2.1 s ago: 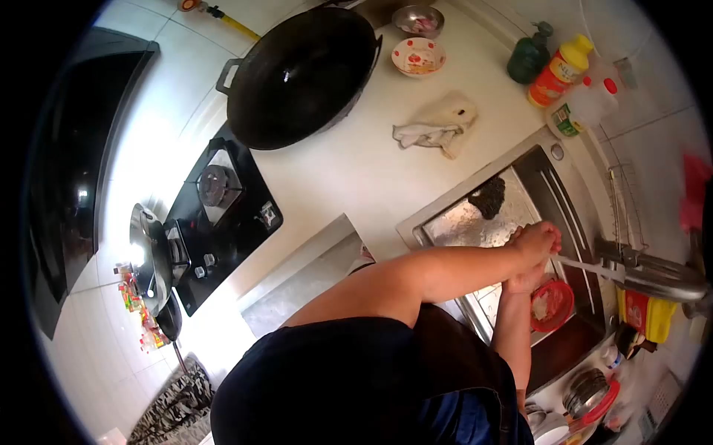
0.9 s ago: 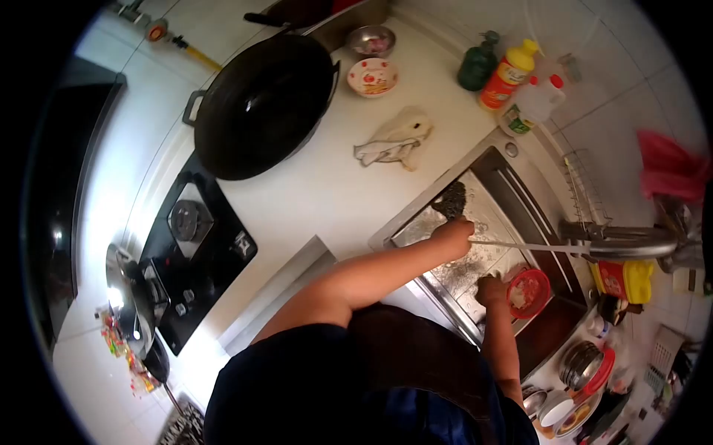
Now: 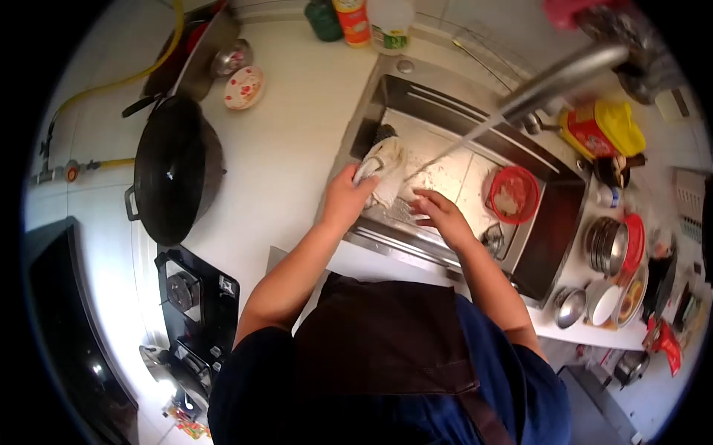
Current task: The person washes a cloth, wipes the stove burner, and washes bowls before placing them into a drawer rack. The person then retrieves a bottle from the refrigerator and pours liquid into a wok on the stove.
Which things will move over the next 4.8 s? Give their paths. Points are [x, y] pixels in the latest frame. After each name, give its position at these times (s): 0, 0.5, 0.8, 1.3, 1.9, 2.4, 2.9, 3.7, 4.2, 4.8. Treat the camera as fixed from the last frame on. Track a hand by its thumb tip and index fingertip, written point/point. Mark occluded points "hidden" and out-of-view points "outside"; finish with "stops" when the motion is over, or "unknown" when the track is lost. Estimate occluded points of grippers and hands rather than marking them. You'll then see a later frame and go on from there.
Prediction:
white stained dishcloth: [384, 169] [421, 187] [410, 181] [423, 188] [415, 168] [424, 173] [415, 174] [406, 184] [405, 165] [402, 176]
left hand: [377, 179]/[370, 175] [376, 167]/[382, 170] [421, 163]/[417, 165] [421, 175]/[413, 172] [392, 142]/[386, 145] [434, 152]/[446, 146] [429, 162]/[437, 150] [394, 155]/[413, 167] [410, 147]/[421, 155] [411, 151]/[420, 157]
right hand: [422, 200]/[415, 194] [463, 187]/[452, 180] [461, 190]/[462, 183] [445, 178]/[442, 174] [426, 214]/[422, 200] [426, 251]/[420, 244] [463, 168]/[437, 167] [392, 202]/[393, 207] [413, 163]/[411, 167] [421, 144]/[420, 149]

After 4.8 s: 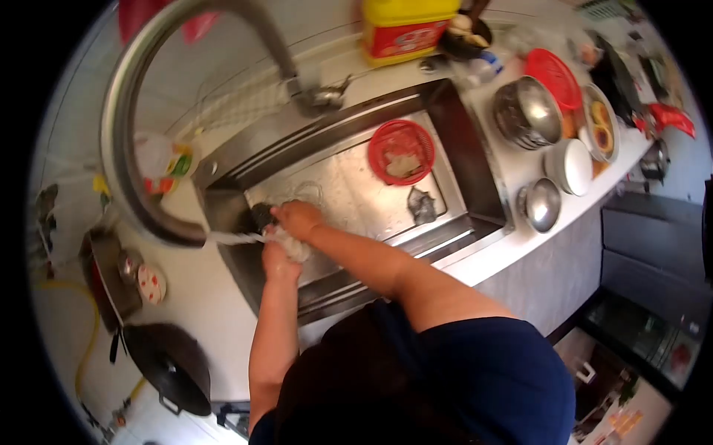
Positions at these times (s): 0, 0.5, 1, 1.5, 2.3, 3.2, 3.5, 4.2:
white stained dishcloth: [290, 243] [296, 224] [307, 247] [301, 243] [292, 235] [283, 239] [299, 238] [283, 238]
left hand: [272, 225]/[284, 220] [278, 235]/[289, 227] [293, 224]/[305, 221] [292, 230]/[296, 228] [264, 245]/[278, 232] [291, 232]/[292, 228] [281, 219]/[290, 215] [260, 217]/[279, 207]
right hand: [275, 210]/[282, 210] [280, 243]/[284, 237] [285, 217]/[292, 217] [291, 220]/[293, 217] [293, 207]/[298, 203] [273, 252]/[279, 250] [296, 205]/[303, 208] [271, 212]/[282, 196]

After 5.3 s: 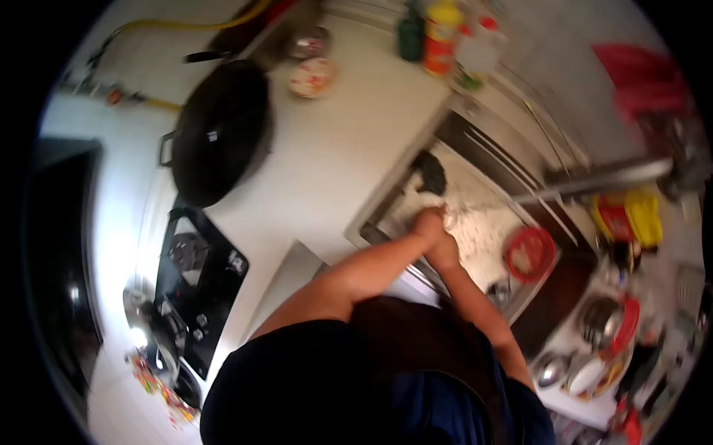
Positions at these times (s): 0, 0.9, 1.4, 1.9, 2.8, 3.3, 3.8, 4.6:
white stained dishcloth: hidden [445, 254] [490, 265] [380, 221] [357, 219] [358, 218] [346, 172] [373, 143]
left hand: [442, 220]/[444, 205] [445, 262]/[455, 241] [435, 266]/[439, 256] [405, 221]/[415, 204] [331, 217]/[353, 202] [263, 221]/[277, 212] [259, 194]/[267, 190] [338, 279]/[348, 268]
right hand: [421, 239]/[426, 235] [463, 258]/[457, 247] [507, 275]/[495, 262] [408, 227]/[410, 218] [434, 201]/[418, 197] [418, 216]/[414, 213] [429, 161]/[434, 154] [433, 255]/[427, 258]

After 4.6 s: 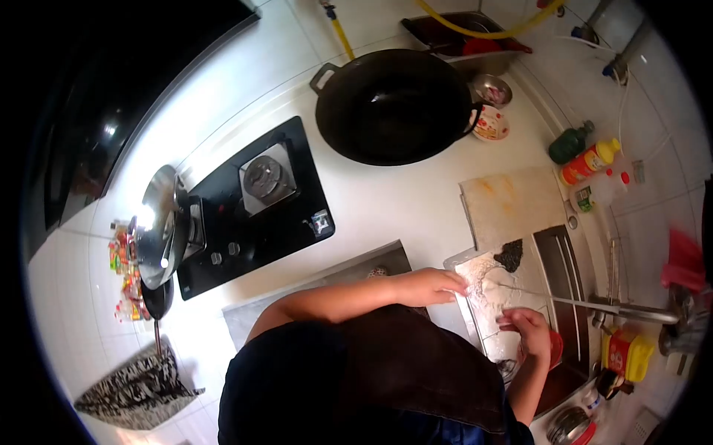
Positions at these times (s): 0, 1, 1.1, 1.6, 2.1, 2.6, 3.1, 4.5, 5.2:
large stainless steel wok: [162, 227] [162, 227] [162, 227] [184, 222] [177, 221] [244, 173] [258, 161] [244, 165] [244, 165]
long steel ladle: hidden [167, 241] [167, 241] [207, 229] [196, 230] [259, 192] [273, 181] [244, 172] [377, 171]
black two-handled wok: [393, 107] [405, 112] [401, 118] [392, 122] stops
left hand: [450, 297]/[462, 293] [199, 313]/[201, 310] [175, 313]/[176, 310] [131, 255]/[134, 255] [115, 238]/[119, 237] [156, 174]/[163, 175] [170, 154]/[176, 154] [141, 243]/[147, 245] [230, 306]/[232, 310]
right hand: [517, 314]/[508, 314] [437, 157]/[433, 160] [428, 163]/[424, 167] [169, 197]/[181, 189] [178, 183]/[182, 182] [255, 156]/[259, 157] [289, 155]/[292, 152] [240, 247]/[251, 244] [359, 208]/[357, 218]

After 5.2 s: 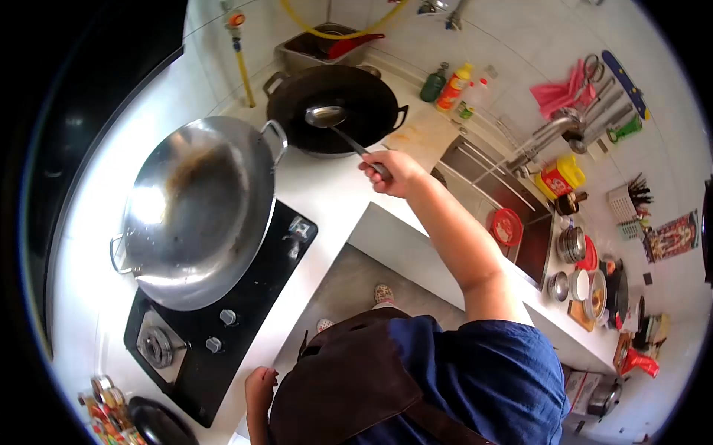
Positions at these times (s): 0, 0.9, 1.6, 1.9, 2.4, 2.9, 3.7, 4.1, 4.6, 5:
white stained dishcloth: [423, 136] [362, 264] [125, 371] [146, 342] [148, 338] [129, 367] [157, 334] [158, 353] [217, 386] [317, 337]
left hand: [271, 371]/[275, 376] [330, 332]/[313, 320] [128, 378]/[120, 376] [148, 358]/[144, 358] [153, 352]/[143, 345] [108, 373]/[103, 368] [156, 352]/[146, 343] [142, 367]/[138, 360] [188, 409]/[186, 404] [290, 348]/[295, 348]
right hand: [365, 158]/[367, 166] [364, 254]/[356, 255] [285, 340]/[284, 331] [297, 339]/[297, 330] [308, 344]/[307, 335] [320, 338]/[318, 331] [322, 350]/[321, 341] [335, 348]/[334, 340] [314, 359]/[314, 350] [348, 348]/[344, 339]

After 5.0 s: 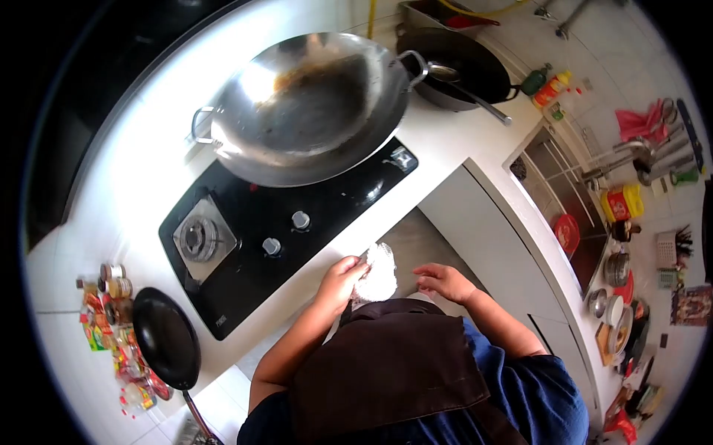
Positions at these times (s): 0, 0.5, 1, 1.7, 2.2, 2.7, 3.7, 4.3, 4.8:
white stained dishcloth: [377, 274] [488, 135] stops
metal faucet lever: hidden hidden [612, 190] [599, 187] stops
left hand: [367, 263]/[371, 265] [508, 154]/[505, 153] [541, 229]/[538, 232] [538, 199]/[537, 199] [570, 240]/[568, 239] [587, 228]/[584, 226] [570, 371]/[567, 374] [590, 355]/[587, 356] [615, 319]/[600, 316]
right hand: [423, 281]/[418, 274] [527, 275]/[521, 272] [578, 278]/[572, 276] [598, 176]/[604, 191] [604, 178]/[607, 183] [591, 242]/[587, 237] [499, 433]/[490, 435] [586, 384]/[588, 370] [583, 382]/[584, 373]

